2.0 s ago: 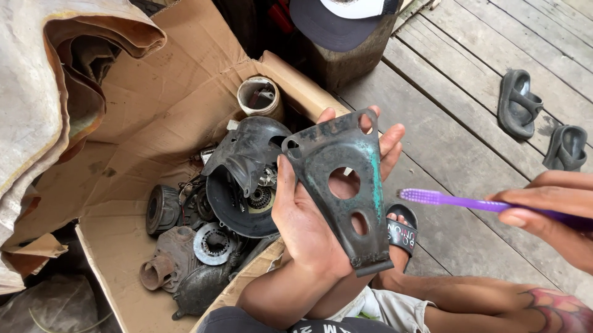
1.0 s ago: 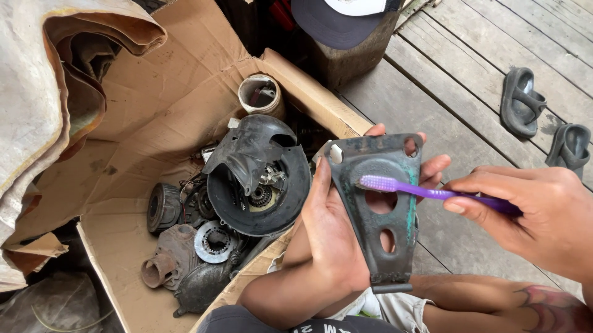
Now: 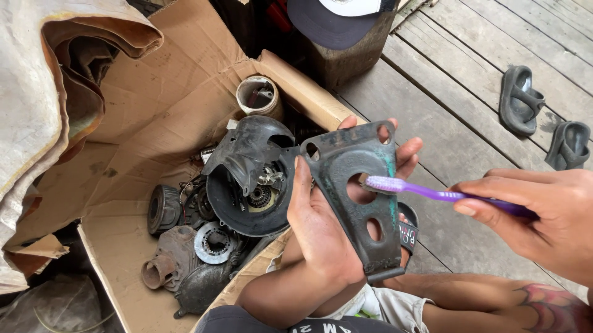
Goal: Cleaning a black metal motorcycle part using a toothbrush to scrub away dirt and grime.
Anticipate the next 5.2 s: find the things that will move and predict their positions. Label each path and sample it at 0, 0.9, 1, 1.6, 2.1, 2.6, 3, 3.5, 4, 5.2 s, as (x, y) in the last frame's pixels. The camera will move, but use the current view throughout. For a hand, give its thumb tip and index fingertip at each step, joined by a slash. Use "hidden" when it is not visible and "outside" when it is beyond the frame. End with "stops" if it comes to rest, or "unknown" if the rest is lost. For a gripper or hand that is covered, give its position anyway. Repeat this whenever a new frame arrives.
black triangular metal bracket: (361, 191) (385, 201) (386, 204) (403, 225) (400, 224) (387, 214) (393, 222) (386, 217) (385, 218) (379, 216)
purple toothbrush: (450, 196) (462, 198) (477, 191) (469, 186) (483, 179) (505, 176) (478, 175) (506, 181) (491, 174) (496, 189)
left hand: (301, 157)/(354, 121) (329, 142)/(396, 116) (326, 145)/(405, 122) (373, 160)/(454, 152) (368, 150)/(466, 168) (341, 151)/(439, 150) (353, 156)/(443, 162) (342, 149)/(437, 157) (340, 154)/(431, 152) (329, 155)/(419, 144)
right hand: (461, 205)/(455, 193) (469, 210)/(468, 196) (484, 203)/(479, 191) (477, 197)/(474, 177) (489, 194)/(488, 173) (504, 191)/(504, 171) (484, 188)/(482, 169) (518, 194)/(514, 174) (500, 189)/(497, 169) (501, 206)/(494, 182)

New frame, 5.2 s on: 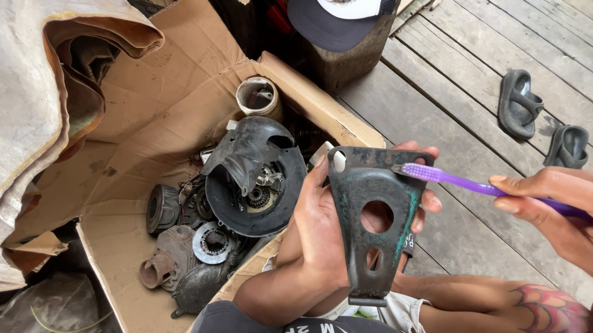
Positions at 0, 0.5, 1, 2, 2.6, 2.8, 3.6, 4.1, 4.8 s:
black triangular metal bracket: (377, 216) (373, 217) (376, 223) (383, 226) (371, 217) (364, 216) (361, 212) stops
purple toothbrush: (494, 191) (512, 205) (504, 193) (503, 198) (491, 192) (458, 197) (414, 212) (420, 209) (449, 197)
left hand: (328, 155)/(417, 146) (323, 156)/(415, 146) (322, 168)/(417, 150) (338, 162)/(433, 163) (317, 156)/(403, 134) (308, 156)/(396, 134) (300, 159)/(388, 136) (304, 151)/(397, 134) (306, 149)/(393, 135)
right hand: (499, 208)/(492, 184) (528, 221)/(518, 193) (518, 212)/(517, 183) (512, 218)/(504, 189) (493, 211)/(488, 183) (467, 218)/(455, 194) (430, 218)/(422, 196) (437, 215)/(429, 195) (457, 209)/(451, 188)

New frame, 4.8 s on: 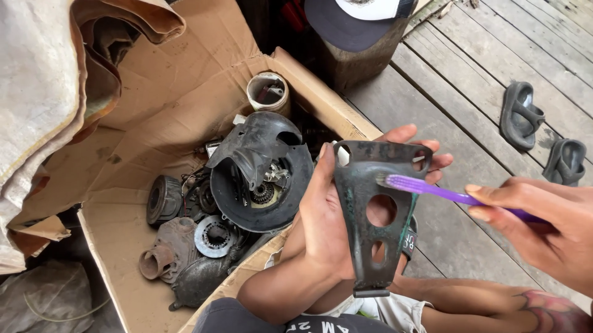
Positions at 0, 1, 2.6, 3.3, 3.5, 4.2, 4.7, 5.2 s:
black triangular metal bracket: (380, 210) (392, 213) (394, 217) (402, 209) (418, 198) (410, 234) (369, 239) (371, 248)
purple toothbrush: (466, 199) (461, 199) (483, 199) (473, 176) (489, 185) (481, 210) (447, 204) (450, 182)
left hand: (331, 143)/(418, 134) (336, 145)/(423, 135) (350, 152)/(448, 152) (349, 137)/(444, 139) (360, 120)/(459, 111) (372, 160)/(457, 169) (320, 170)/(407, 169) (315, 183)/(402, 169)
right hand: (474, 211)/(468, 190) (471, 209)/(467, 191) (483, 226)/(482, 206) (484, 185)/(486, 176) (502, 198)/(499, 179) (495, 221)/(480, 205) (459, 215)/(460, 200) (468, 198)/(459, 178)

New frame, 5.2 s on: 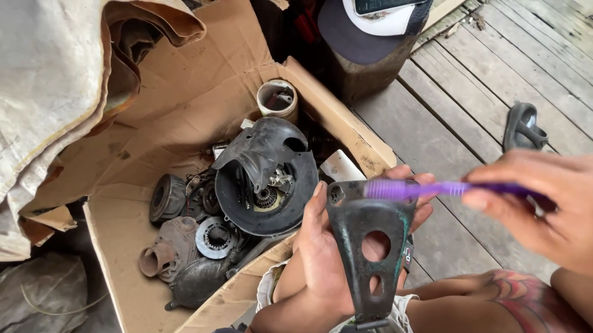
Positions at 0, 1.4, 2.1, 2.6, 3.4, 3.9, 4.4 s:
black triangular metal bracket: (374, 246) (401, 228) (400, 227) (402, 228) (403, 230) (398, 227) (400, 225)
purple toothbrush: (452, 188) (457, 209) (458, 238) (468, 210) (468, 210) (458, 190) (455, 197)
left hand: (323, 182)/(407, 172) (363, 164)/(440, 165) (363, 163)/(440, 163) (364, 161)/(440, 164) (364, 164)/(439, 167) (359, 160)/(434, 162) (362, 160)/(436, 163)
right hand: (468, 203)/(461, 185) (473, 217)/(474, 210) (476, 242)/(473, 236) (485, 220)/(487, 211) (481, 221)/(484, 219) (471, 201)/(483, 200) (472, 206)/(479, 203)

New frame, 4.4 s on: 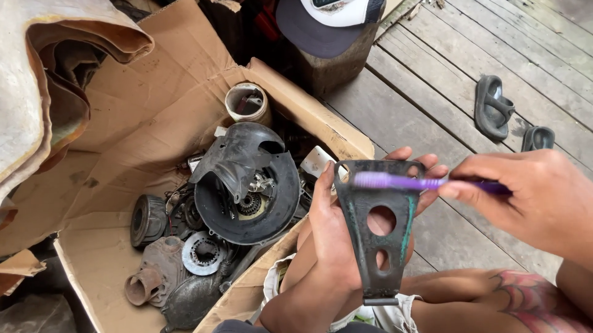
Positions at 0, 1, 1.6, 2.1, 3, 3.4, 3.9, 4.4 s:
purple toothbrush: (432, 184) (430, 231) (434, 213) (429, 234) (428, 200) (423, 217) (427, 192) (429, 175)
right hand: (449, 192)/(456, 188) (447, 238)/(451, 232) (449, 223)/(458, 219) (446, 239)/(455, 237) (447, 206)/(460, 210) (443, 222)/(460, 224) (447, 203)/(476, 210) (449, 181)/(463, 189)

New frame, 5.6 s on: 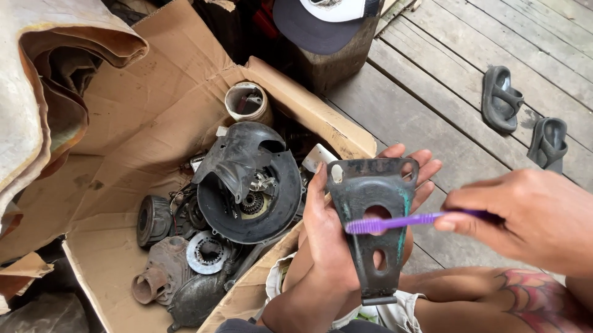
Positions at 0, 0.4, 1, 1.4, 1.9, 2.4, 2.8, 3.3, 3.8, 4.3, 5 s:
black triangular metal bracket: (375, 222) (376, 223) (374, 222) (375, 223) (376, 221) (375, 221) (375, 223) (371, 222) (361, 217) stops
purple toothbrush: (423, 219) (426, 203) (425, 213) (427, 191) (426, 203) (421, 215) (422, 215) (426, 182) (417, 195) (416, 184) (404, 227)
left hand: (325, 162)/(401, 148) (327, 161)/(401, 151) (326, 162)/(398, 152) (326, 161)/(398, 153) (326, 161)/(400, 149) (326, 161)/(400, 149) (327, 162)/(401, 151) (316, 164)/(392, 152) (297, 175)/(369, 143) (300, 173)/(371, 146) (299, 171)/(372, 141)
right hand: (443, 223)/(457, 226) (446, 211)/(470, 216) (445, 223)/(472, 226) (446, 202)/(470, 209) (441, 215)/(475, 218) (438, 223)/(461, 227) (444, 216)/(469, 217) (448, 195)/(470, 192) (436, 203)/(462, 204) (437, 198)/(470, 200) (423, 232)/(450, 235)

